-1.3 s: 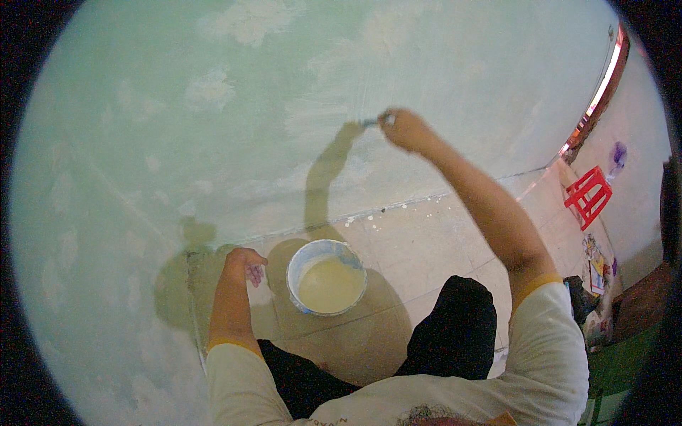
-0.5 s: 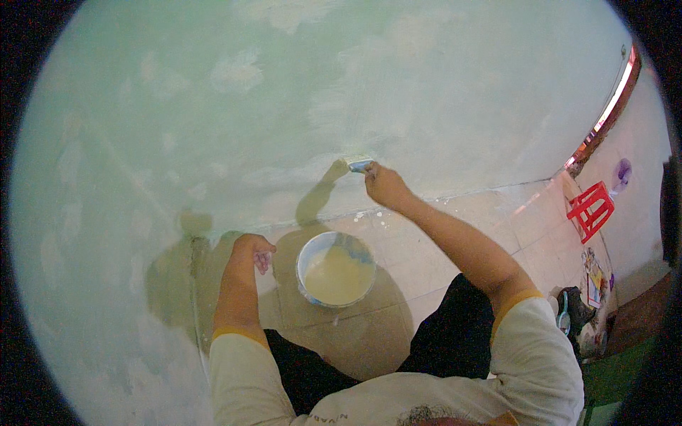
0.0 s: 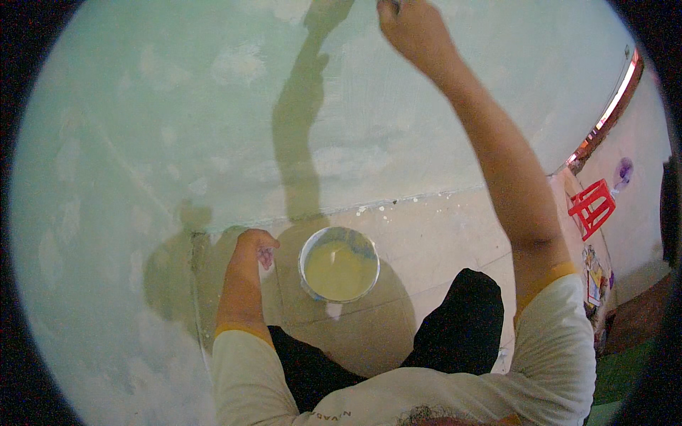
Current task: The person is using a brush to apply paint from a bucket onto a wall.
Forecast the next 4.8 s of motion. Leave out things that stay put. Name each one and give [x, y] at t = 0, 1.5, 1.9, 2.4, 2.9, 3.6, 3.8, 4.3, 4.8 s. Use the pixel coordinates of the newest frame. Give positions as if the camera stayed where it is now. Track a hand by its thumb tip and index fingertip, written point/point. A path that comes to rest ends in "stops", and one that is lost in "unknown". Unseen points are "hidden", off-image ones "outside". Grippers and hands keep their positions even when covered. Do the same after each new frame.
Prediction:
blue paintbrush with red-tipped handle: [396, 4] [337, 168] [413, 16] [366, 180] [403, 75] [422, 83] [424, 87] [430, 98] [481, 7]
right hand: [382, 0]/outside [342, 180]/[343, 167] [398, 11]/[402, 5] [369, 195]/[371, 183] [405, 101]/[407, 89] [429, 84]/[429, 81] outside [438, 111]/[440, 105] [492, 20]/[492, 17]

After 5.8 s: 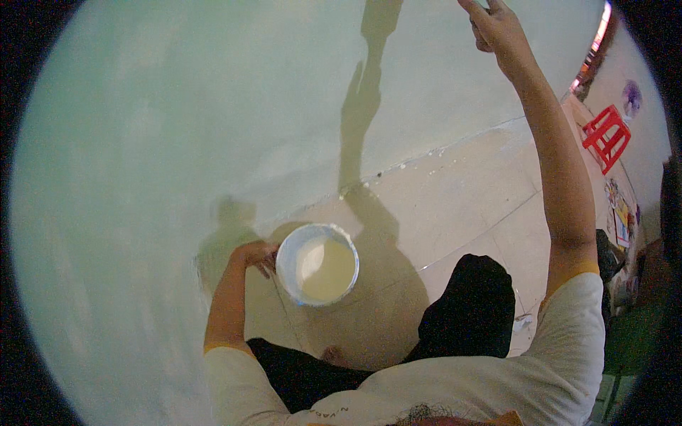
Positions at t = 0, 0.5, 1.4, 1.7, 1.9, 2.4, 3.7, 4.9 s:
blue paintbrush with red-tipped handle: [379, 159] [333, 213] [323, 250] [319, 235] [321, 235] [321, 176] [409, 112] [292, 177]
small blue-white paint bucket: [318, 265] [317, 262] [299, 257] [292, 257] [290, 257] [285, 263] stops
left hand: [282, 248]/[283, 261] [285, 269]/[286, 276] [286, 275]/[285, 274] [283, 275]/[279, 274] [281, 274]/[279, 274] [270, 293]/[267, 293] [269, 297]/[268, 295] [258, 298]/[260, 298]
right hand: outside [347, 214]/[360, 203] [328, 249]/[336, 245] [329, 228]/[344, 231] [336, 226]/[347, 232] [340, 184]/[343, 186] [409, 130]/[413, 125] [302, 194]/[306, 188]

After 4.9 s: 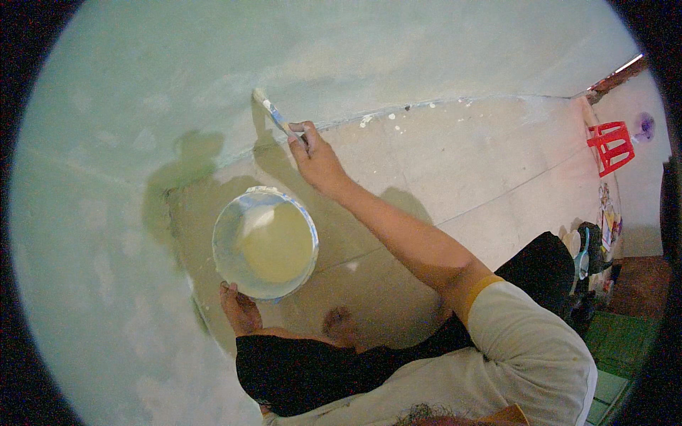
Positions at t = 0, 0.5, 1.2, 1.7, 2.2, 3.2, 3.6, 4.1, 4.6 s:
blue paintbrush with red-tipped handle: [277, 116] [401, 94] [378, 119] [293, 214] [290, 209] [433, 106] [290, 143] [462, 104] [298, 153]
small blue-white paint bucket: [265, 244] [267, 241] [261, 234] [276, 223] [272, 222] [236, 238] [231, 242] stops
left hand: [233, 283]/[234, 282] [232, 278]/[234, 274] [237, 273]/[230, 268] [274, 257]/[265, 262] [269, 257]/[262, 264] [221, 286]/[220, 284] [217, 290]/[216, 289] [220, 292]/[220, 291] [216, 292]/[217, 295]
right hand: [291, 140]/[295, 131] [392, 112]/[397, 108] [385, 135]/[389, 132] [298, 210]/[303, 205] [301, 208]/[308, 204] [440, 118]/[440, 120] [309, 160]/[315, 150] [463, 112]/[460, 112] [323, 165]/[323, 154]

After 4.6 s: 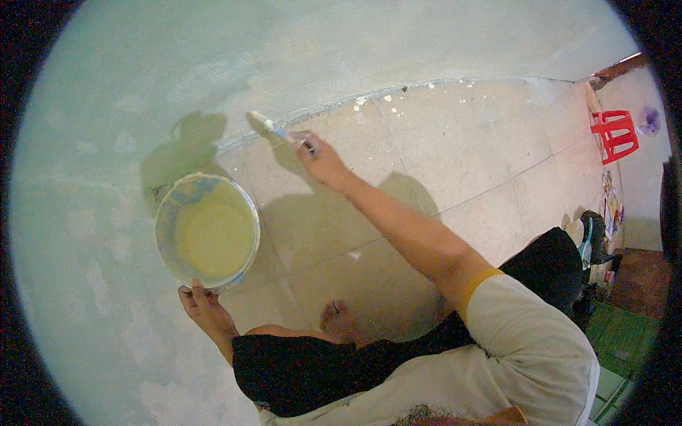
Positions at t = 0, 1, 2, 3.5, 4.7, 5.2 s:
blue paintbrush with red-tipped handle: [277, 130] [354, 99] [424, 67] [250, 123] [386, 78] [447, 8]
right hand: [303, 141]/[305, 130] [370, 108]/[369, 101] [429, 81]/[428, 79] [266, 133]/[273, 122] [395, 82]/[402, 77] [469, 33]/[467, 21]

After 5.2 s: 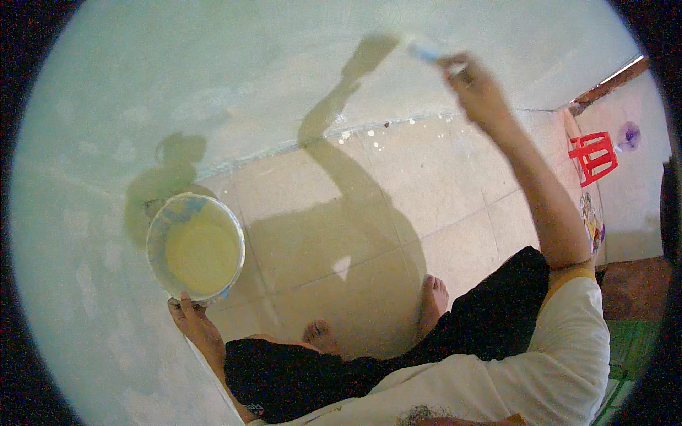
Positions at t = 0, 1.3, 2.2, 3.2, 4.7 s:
blue paintbrush with red-tipped handle: [426, 52] outside outside [285, 91] [373, 139]
right hand: [443, 74]/[443, 62] [426, 2]/outside [389, 30]/[370, 7] [311, 116]/[296, 110] [388, 143]/[376, 143]

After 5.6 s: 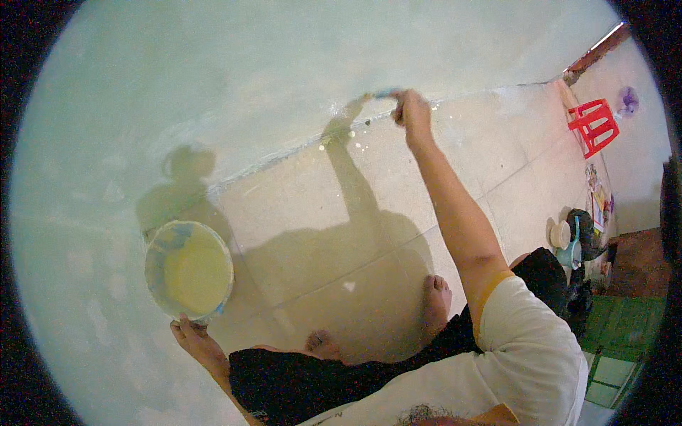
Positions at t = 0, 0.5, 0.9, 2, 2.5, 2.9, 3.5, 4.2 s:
blue paintbrush with red-tipped handle: [384, 95] [395, 113] [460, 32] outside [354, 14] outside hidden hidden
small blue-white paint bucket: [189, 272] [187, 277] [186, 281] [192, 274] [193, 276] [193, 279] [200, 277] [203, 271]
left hand: [183, 320]/[184, 319] [182, 322]/[183, 320] [181, 325]/[182, 323] [186, 319]/[187, 316] [188, 320]/[188, 317] [187, 321]/[189, 318] [193, 317]/[195, 318] [196, 312]/[197, 310]
right hand: [403, 95]/[391, 97] [418, 109]/[406, 111] [485, 48]/[471, 50] outside outside/[376, 3] outside unknown

